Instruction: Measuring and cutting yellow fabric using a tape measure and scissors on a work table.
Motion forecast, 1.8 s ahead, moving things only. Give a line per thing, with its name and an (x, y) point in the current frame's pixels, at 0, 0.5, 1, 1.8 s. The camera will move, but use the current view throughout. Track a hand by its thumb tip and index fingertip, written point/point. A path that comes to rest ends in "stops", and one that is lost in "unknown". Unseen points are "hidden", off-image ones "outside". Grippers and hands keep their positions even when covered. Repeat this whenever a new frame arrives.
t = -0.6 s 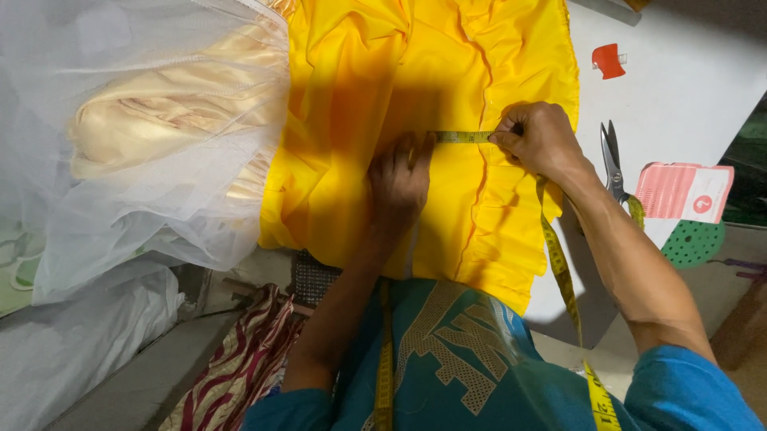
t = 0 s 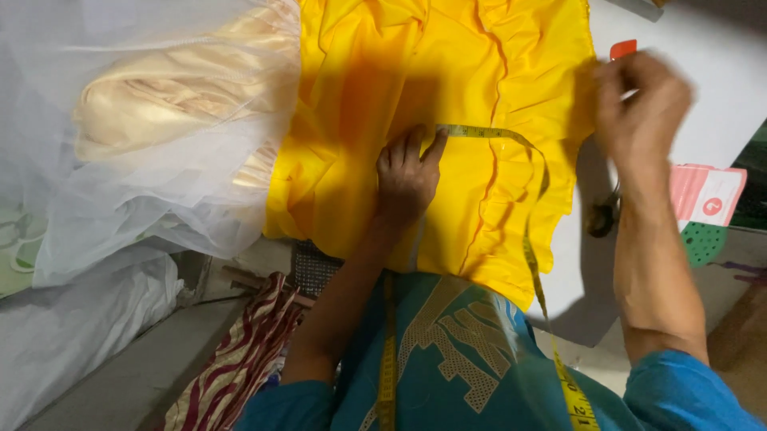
yellow tape measure: (477, 132) (477, 135) (480, 138) (518, 147)
red tailor's chalk: (623, 50) (626, 54) (573, 87) hidden
right hand: (607, 83)/(588, 86) (616, 62)/(642, 50) (563, 82)/(577, 79) (443, 101)/(441, 107)

